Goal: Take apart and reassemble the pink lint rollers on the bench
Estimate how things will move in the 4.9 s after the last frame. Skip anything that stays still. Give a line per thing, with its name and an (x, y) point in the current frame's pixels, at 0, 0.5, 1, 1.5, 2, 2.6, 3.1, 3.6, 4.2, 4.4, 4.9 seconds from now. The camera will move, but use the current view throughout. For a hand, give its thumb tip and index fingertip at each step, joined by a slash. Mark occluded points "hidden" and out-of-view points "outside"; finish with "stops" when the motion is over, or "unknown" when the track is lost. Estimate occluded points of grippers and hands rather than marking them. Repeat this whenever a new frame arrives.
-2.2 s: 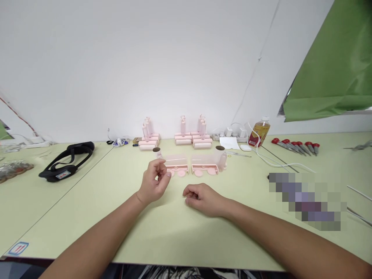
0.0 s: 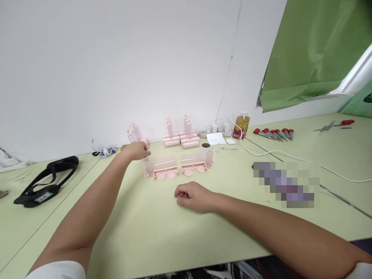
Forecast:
white lint paper roll: (146, 161) (155, 139) (186, 173) (181, 181) (180, 184) (179, 186) (179, 186) (178, 182) (167, 184) (167, 181) (171, 186)
round pink end cap: (160, 177) (160, 177) (160, 177) (160, 177) (163, 177) (165, 191) (163, 178) (175, 189) hidden hidden hidden
round pink end cap: (171, 175) (171, 175) (171, 175) (171, 175) (171, 175) (171, 175) (171, 175) (176, 182) (181, 190) (183, 174) (179, 181)
left hand: (150, 156)/(147, 154) (148, 137)/(143, 136) (177, 182)/(176, 186) (154, 166)/(155, 168) (166, 185)/(163, 188) (168, 194)/(164, 191) (164, 182)/(161, 184) (178, 184)/(178, 171) (172, 179)/(169, 175) (173, 182)/(170, 175) (181, 190)/(183, 181)
right hand: (180, 201)/(176, 201) (177, 198)/(172, 187) (182, 180)/(186, 176) (180, 186)/(183, 182) (179, 190)/(181, 185) (178, 192)/(180, 186) (178, 193)/(180, 187) (177, 191)/(178, 183) (180, 193)/(180, 192) (184, 178)/(183, 175) (182, 186)/(180, 181)

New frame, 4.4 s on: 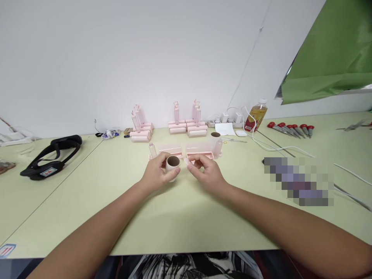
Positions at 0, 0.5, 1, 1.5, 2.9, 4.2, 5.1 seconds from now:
white lint paper roll: (173, 167) (178, 172) (176, 170) (174, 166) (186, 167) stops
round pink end cap: (188, 162) (184, 168) (183, 165) (179, 161) hidden hidden hidden
left hand: (178, 169)/(174, 162) (185, 178)/(188, 169) (184, 174)/(183, 166) (181, 168)/(179, 162) (173, 177)/(172, 175) (173, 157)/(181, 164) (181, 173)/(178, 152)
right hand: (189, 166)/(188, 163) (187, 174)/(186, 169) (190, 173)/(189, 161) (189, 176)/(186, 164) (185, 173)/(184, 162) (188, 170)/(190, 161) (183, 175)/(181, 165)

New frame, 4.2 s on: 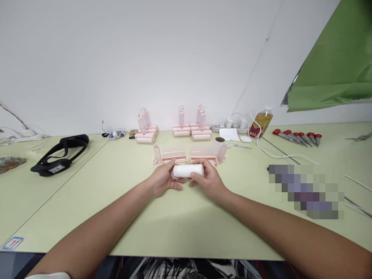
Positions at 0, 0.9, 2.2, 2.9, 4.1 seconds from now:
left hand: (177, 160)/(184, 167) (184, 176)/(182, 155) (186, 177)/(188, 162) (183, 174)/(177, 148) (182, 171)/(183, 158)
right hand: (191, 173)/(193, 165) (186, 178)/(184, 168) (185, 181)/(183, 165) stops

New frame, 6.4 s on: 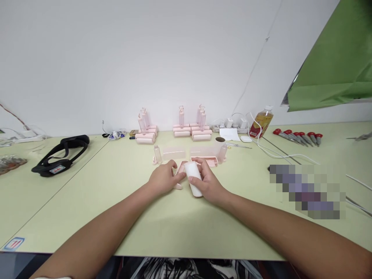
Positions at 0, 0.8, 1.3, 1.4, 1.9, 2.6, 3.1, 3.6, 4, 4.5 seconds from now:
pink lint roller housing: (180, 174) (181, 169) (183, 175) (182, 176) (189, 193) (193, 202) (197, 201) (197, 199) (195, 191) (193, 187)
left hand: (184, 173)/(177, 170) (180, 179)/(178, 154) (184, 168)/(182, 156) (184, 168)/(181, 156) (186, 172)/(189, 168) (177, 191)/(186, 189) (179, 191)/(192, 186) (186, 193)/(190, 181) (186, 175)/(185, 178) (186, 170)/(185, 175)
right hand: (189, 177)/(191, 161) (194, 166)/(198, 161) (191, 171)/(195, 162) (191, 172)/(194, 162) (191, 190)/(187, 163) (195, 194)/(181, 180) (199, 193)/(180, 182) (201, 193)/(181, 180) (199, 190)/(180, 173) (198, 186)/(182, 168)

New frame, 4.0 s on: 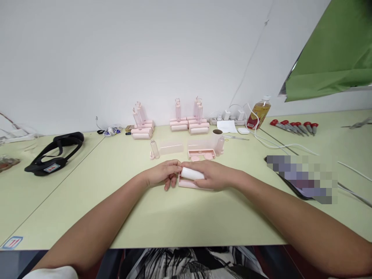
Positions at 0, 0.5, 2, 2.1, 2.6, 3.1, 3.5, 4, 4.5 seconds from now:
white lint paper roll: (193, 174) (191, 170) (188, 169) (188, 169) (188, 170) (188, 169) (188, 169) (192, 167) (188, 174)
pink lint roller housing: (193, 184) (191, 179) (188, 178) (188, 178) hidden hidden hidden (191, 176) (189, 183)
left hand: (184, 169)/(182, 171) (183, 163)/(183, 168) (190, 167)/(185, 165) (188, 165)/(185, 166) (188, 166)/(184, 166) (188, 167)/(183, 166) (188, 166)/(184, 164) (185, 163)/(181, 154) (160, 150)/(151, 144)
right hand: (196, 182)/(177, 166) (195, 178)/(179, 162) (188, 179)/(179, 161) (187, 180)/(178, 162) (187, 180)/(177, 161) (186, 181)/(178, 161) (186, 180)/(178, 160) (188, 164)/(183, 160) (187, 178)/(185, 173)

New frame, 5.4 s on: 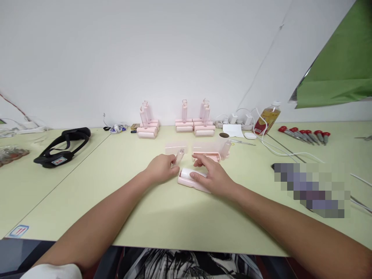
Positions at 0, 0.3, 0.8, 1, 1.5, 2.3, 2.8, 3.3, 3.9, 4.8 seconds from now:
translucent pink roller handle: (179, 157) (185, 168) (201, 167) (193, 173) (191, 168) (193, 170) (194, 171) (194, 173) (194, 176) (198, 172)
left hand: (177, 168)/(172, 169) (180, 172)/(177, 170) (186, 162)/(178, 163) (183, 155)/(176, 160) (180, 157)/(175, 154) (191, 165)/(182, 174) (192, 167)/(180, 179) (193, 168)/(181, 179) (193, 171)/(182, 182) (193, 179)/(191, 172)
right hand: (192, 174)/(191, 157) (188, 182)/(187, 159) (200, 175)/(197, 164) (197, 182)/(191, 173) (197, 175)/(188, 166) (195, 174)/(191, 167) (194, 177)/(191, 169) (195, 178)/(194, 173) (194, 181)/(195, 177) (194, 174)/(191, 170)

